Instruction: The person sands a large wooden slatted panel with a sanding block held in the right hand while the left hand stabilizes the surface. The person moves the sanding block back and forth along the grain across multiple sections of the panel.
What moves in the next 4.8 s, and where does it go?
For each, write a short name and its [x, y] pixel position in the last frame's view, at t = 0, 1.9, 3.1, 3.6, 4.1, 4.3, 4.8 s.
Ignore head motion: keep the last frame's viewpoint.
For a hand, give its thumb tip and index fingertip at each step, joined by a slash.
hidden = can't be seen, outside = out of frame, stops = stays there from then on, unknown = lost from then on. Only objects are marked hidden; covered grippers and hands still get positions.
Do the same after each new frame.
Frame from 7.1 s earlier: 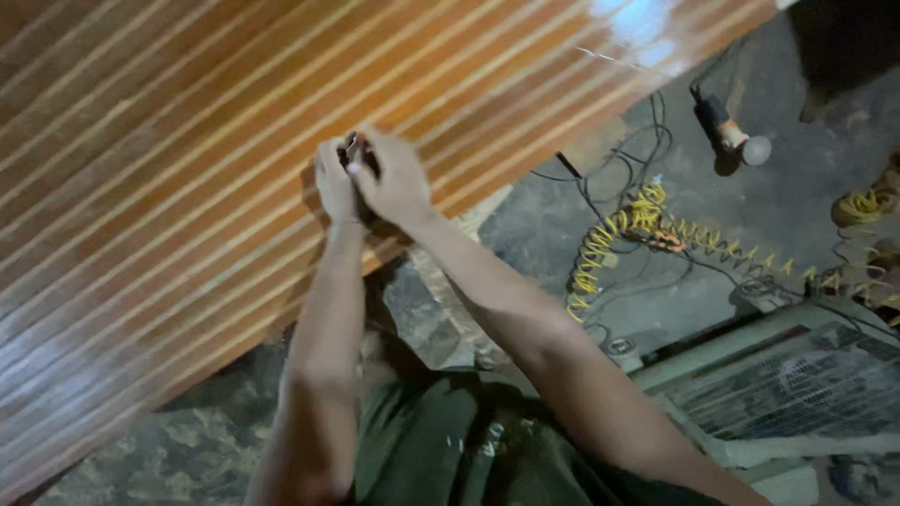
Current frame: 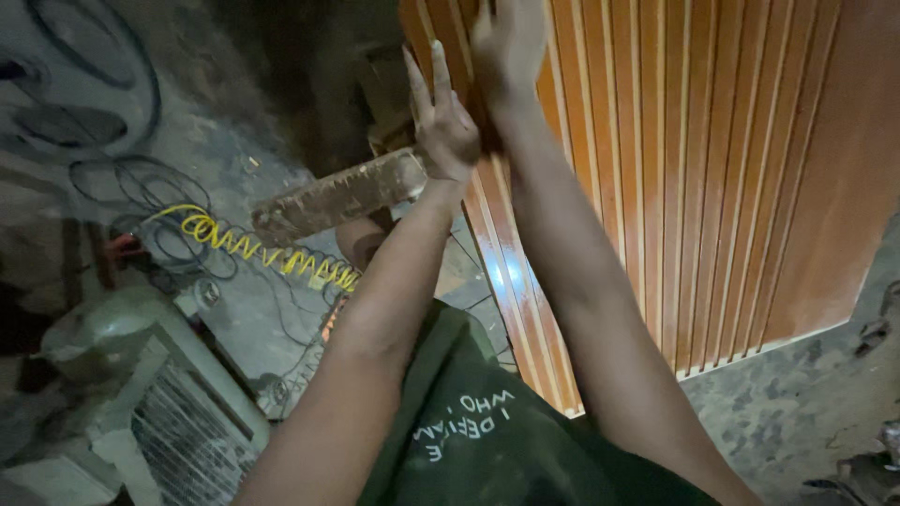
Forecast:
small brown sanding block: hidden [532, 189] [556, 298] [546, 299] [545, 289] [559, 333] [554, 361]
right hand: [493, 22]/[498, 1] [530, 210]/[533, 196] [543, 302]/[551, 293] [538, 312]/[548, 307] [528, 305]/[545, 301] [550, 329]/[556, 333] [551, 368]/[557, 362]

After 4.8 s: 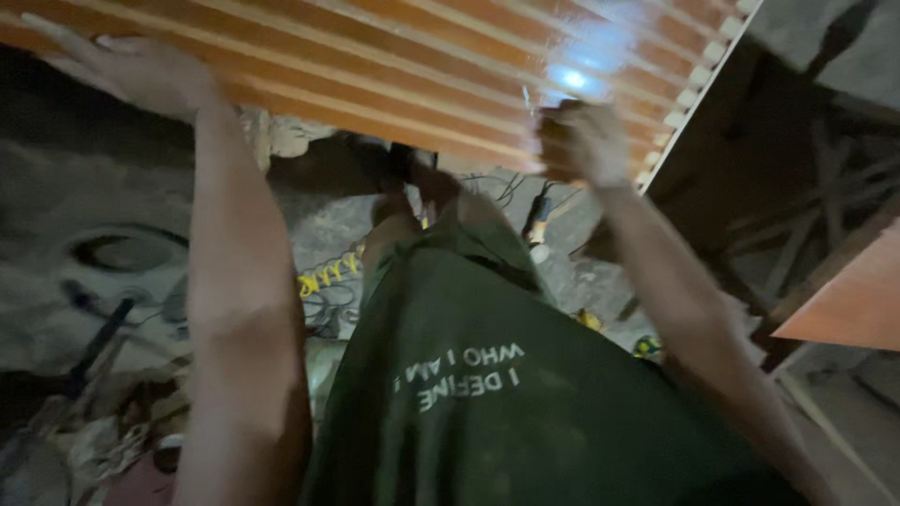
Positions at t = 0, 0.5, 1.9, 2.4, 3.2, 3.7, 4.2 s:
small brown sanding block: [561, 118] [456, 55] [472, 30] outside outside hidden hidden
left hand: [80, 31]/outside [338, 43]/outside outside outside outside outside outside
right hand: [566, 127]/[564, 115] [467, 89]/[463, 73] [464, 38]/[462, 35] outside outside outside outside

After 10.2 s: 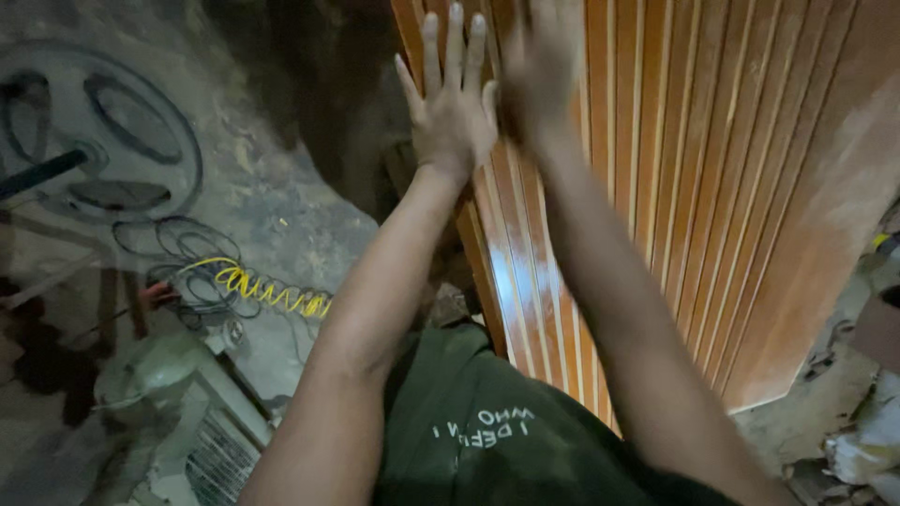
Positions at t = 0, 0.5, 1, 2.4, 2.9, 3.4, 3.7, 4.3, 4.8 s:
small brown sanding block: hidden hidden [540, 294] [567, 334] [577, 330] [566, 240] [563, 185] hidden hidden

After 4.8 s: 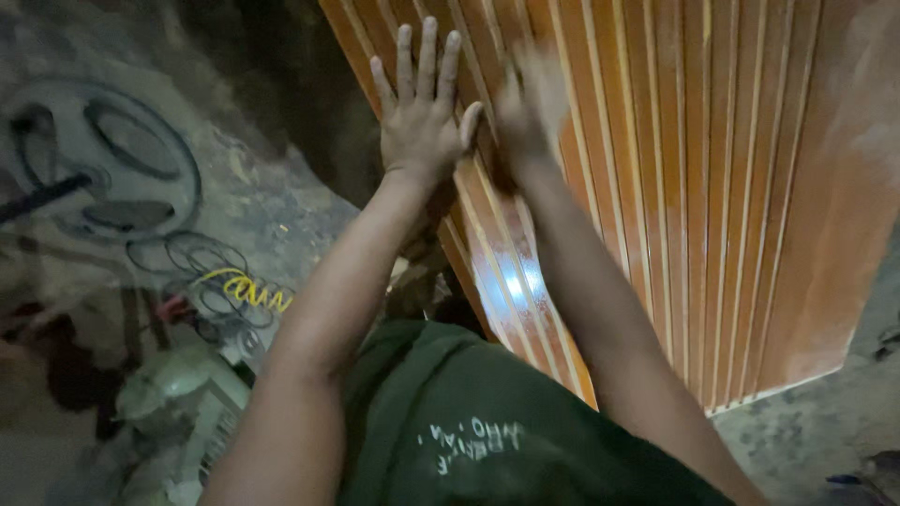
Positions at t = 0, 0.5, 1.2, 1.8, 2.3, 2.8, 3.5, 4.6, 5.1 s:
small brown sanding block: hidden hidden hidden hidden hidden [584, 363] [587, 314] [583, 290] [562, 153]
left hand: [478, 107]/[449, 35] [486, 111]/[459, 39] [489, 118]/[462, 47] [487, 120]/[463, 56] [463, 114]/[436, 56] unknown
right hand: [518, 87]/[523, 80] [518, 79]/[517, 64] outside unknown

